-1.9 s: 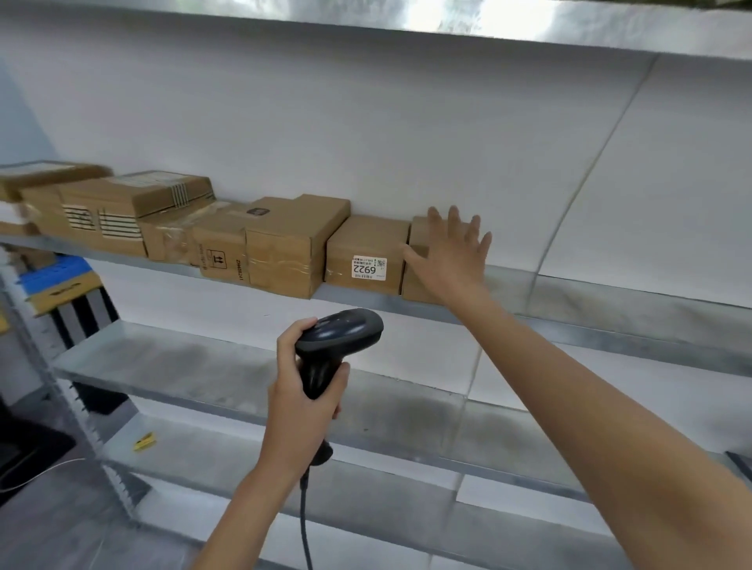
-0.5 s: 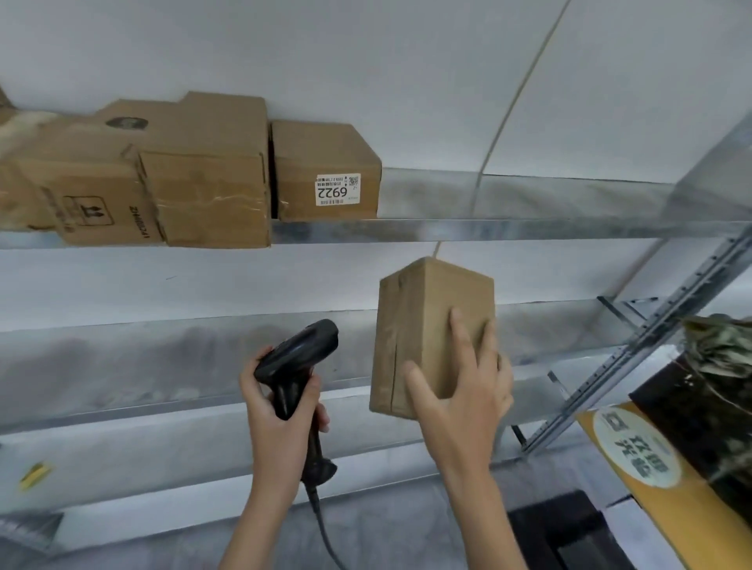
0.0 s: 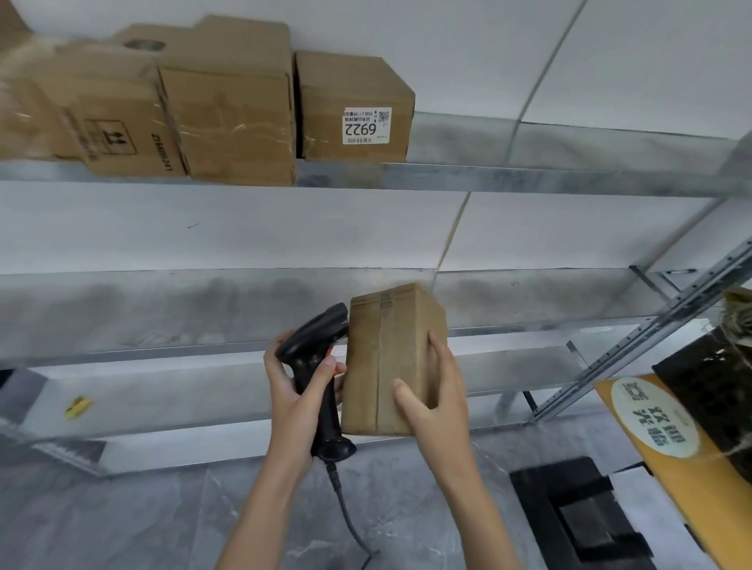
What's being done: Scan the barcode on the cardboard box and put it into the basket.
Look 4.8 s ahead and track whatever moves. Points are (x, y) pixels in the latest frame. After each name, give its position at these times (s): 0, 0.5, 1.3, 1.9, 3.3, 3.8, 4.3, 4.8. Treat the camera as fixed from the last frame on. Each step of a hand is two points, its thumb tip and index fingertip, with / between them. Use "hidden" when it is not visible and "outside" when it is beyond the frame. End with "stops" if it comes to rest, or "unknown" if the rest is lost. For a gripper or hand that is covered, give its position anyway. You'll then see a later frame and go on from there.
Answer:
black handheld barcode scanner: (313, 350) (324, 360) (296, 345) (319, 354) (325, 372) (434, 368) (674, 427) outside
small cardboard box with white shipping label: (394, 358) (396, 367) (378, 354) (411, 358) (430, 376) (543, 407) outside outside
left hand: (333, 356)/(302, 330) (345, 370)/(311, 340) (319, 353)/(280, 323) (335, 370)/(310, 330) (341, 385)/(315, 347) (440, 386)/(432, 341) (672, 450)/(685, 399) outside
right hand: (388, 379)/(427, 328) (345, 396)/(446, 337) (391, 365)/(422, 319) (407, 378)/(442, 332) (422, 398)/(457, 349) (538, 428)/(594, 393) outside outside

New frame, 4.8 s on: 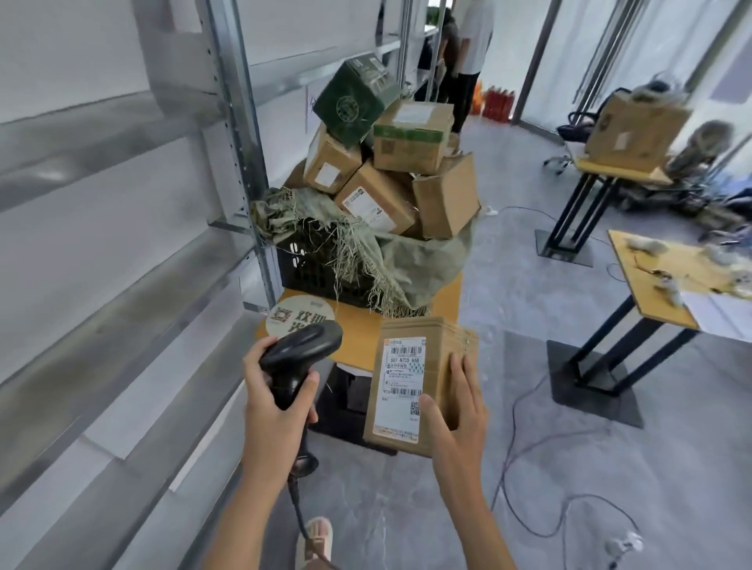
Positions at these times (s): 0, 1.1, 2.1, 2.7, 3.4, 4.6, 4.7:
black handheld barcode scanner: (295, 358) (351, 124) (358, 106) (307, 129) outside hidden hidden
small cardboard box with white shipping label: (419, 383) (440, 110) (417, 88) (430, 64) hidden hidden hidden
left hand: (313, 374)/(284, 337) (359, 139)/(341, 102) (365, 123)/(351, 84) (316, 147)/(297, 107) outside unknown
right hand: (420, 400)/(454, 351) (461, 96)/(477, 82) (440, 62)/(432, 66) (353, 43)/(360, 11) outside unknown

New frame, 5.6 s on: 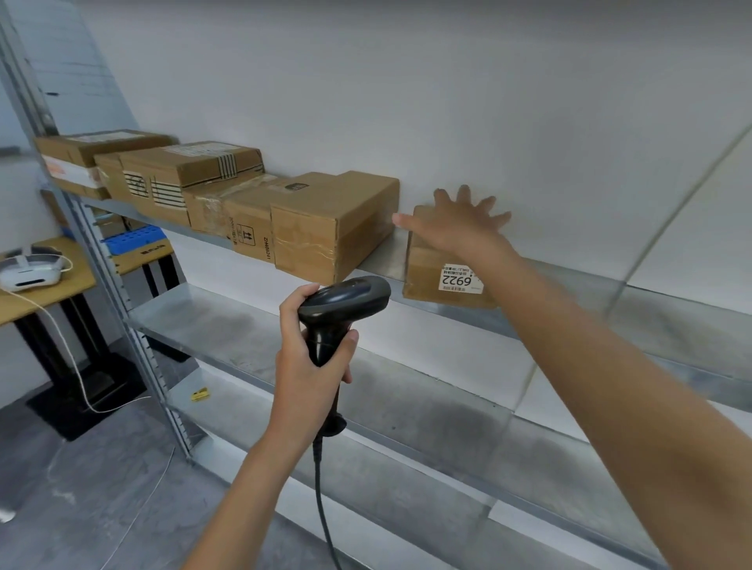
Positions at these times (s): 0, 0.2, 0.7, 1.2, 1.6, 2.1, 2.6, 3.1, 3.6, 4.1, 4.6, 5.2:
black handheld barcode scanner: (337, 314) (345, 320) (325, 342) (343, 446) (341, 450) (324, 441) (369, 457) (378, 456) (380, 451) (397, 453) (533, 561) outside
cardboard box with 6922 sticker: (452, 261) (453, 256) (471, 281) (439, 479) (421, 477) (443, 469) (452, 472) (461, 472) (463, 469) (489, 489) outside hidden
left hand: (352, 333)/(324, 288) (360, 338)/(334, 293) (338, 361)/(305, 321) (360, 457)/(336, 426) (361, 463)/(335, 431) (339, 456)/(315, 418) (377, 482)/(360, 435) (388, 478)/(369, 434) (390, 473)/(372, 431) (405, 473)/(391, 431) outside/(539, 535) outside
right hand: (395, 215)/(437, 197) (402, 236)/(427, 235) (412, 287)/(450, 243) (415, 488)/(449, 424) (382, 505)/(434, 448) (457, 494)/(484, 436) (465, 496)/(487, 439) (469, 498)/(491, 439) (470, 495)/(491, 437) (497, 522)/(525, 464) outside unknown

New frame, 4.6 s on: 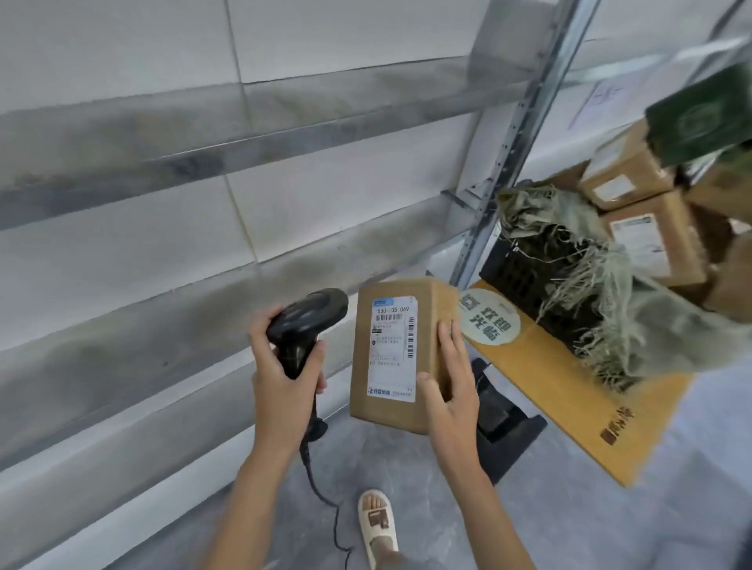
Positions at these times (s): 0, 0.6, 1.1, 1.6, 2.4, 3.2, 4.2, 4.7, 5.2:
black handheld barcode scanner: (302, 329) (536, 326) (718, 291) outside outside (742, 126) outside (751, 94) (599, 211)
cardboard box with 6922 sticker: (403, 354) (631, 407) outside outside outside outside outside stops
left hand: (320, 345)/(290, 311) (538, 343)/(539, 302) (709, 310)/(732, 263) outside outside (732, 153)/outside (741, 153)/outside (736, 125)/outside (592, 234)/(609, 183)
right hand: (422, 377)/(442, 321) (646, 440)/(702, 394) outside outside outside outside outside outside (609, 156)/(625, 102)

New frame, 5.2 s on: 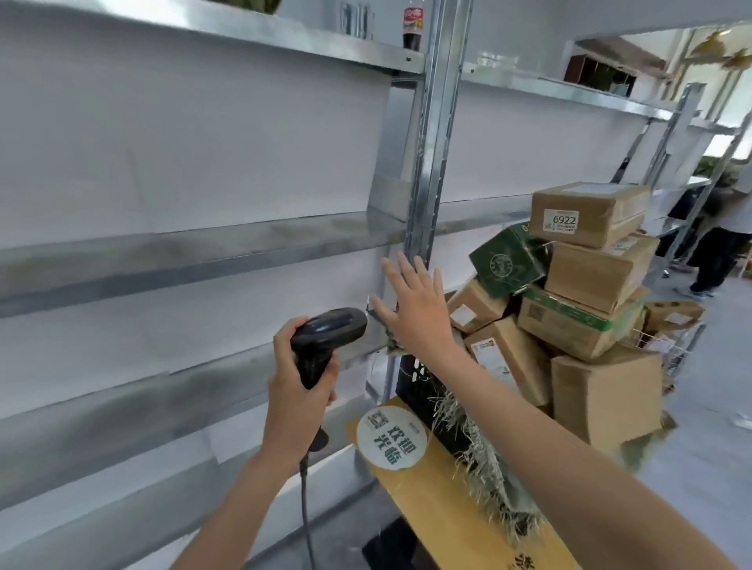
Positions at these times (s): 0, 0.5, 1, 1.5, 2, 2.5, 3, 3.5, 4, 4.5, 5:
black handheld barcode scanner: (323, 340) outside outside outside outside outside outside outside outside outside outside
left hand: (335, 357)/(313, 320) outside outside outside outside outside outside outside outside outside outside
right hand: (374, 295)/(387, 257) (8, 375)/(29, 314) outside outside outside outside outside outside outside outside outside

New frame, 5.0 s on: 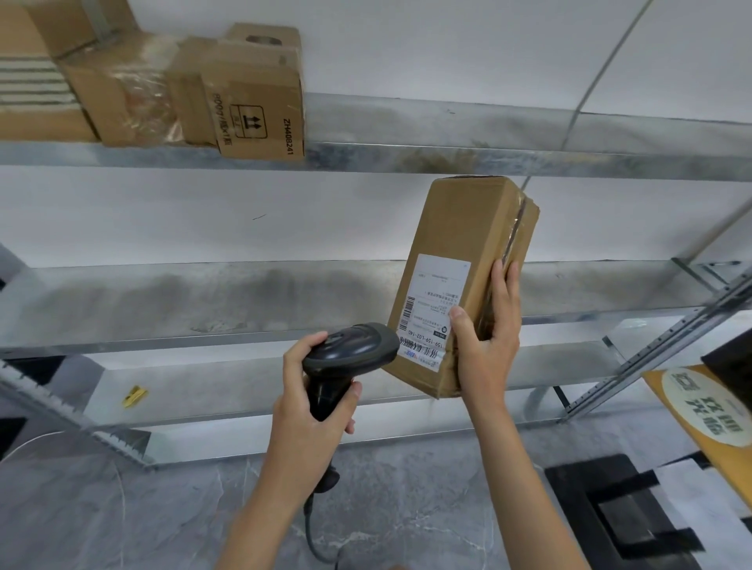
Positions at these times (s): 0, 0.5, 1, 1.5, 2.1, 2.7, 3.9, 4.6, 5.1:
black handheld barcode scanner: (344, 362) (335, 342) (344, 354) (348, 357) (348, 359) (438, 314) outside outside outside
long cardboard box: (462, 286) (435, 287) (430, 319) (428, 315) (432, 320) (535, 350) outside outside outside
left hand: (356, 386)/(331, 341) (343, 374)/(329, 319) (314, 387)/(339, 335) (317, 386)/(345, 339) (314, 386)/(343, 340) (436, 343)/(437, 291) outside outside outside
right hand: (457, 308)/(498, 261) (446, 303)/(471, 251) (441, 314)/(448, 268) (441, 311)/(450, 264) (447, 315)/(455, 267) (564, 355)/(580, 312) outside outside outside

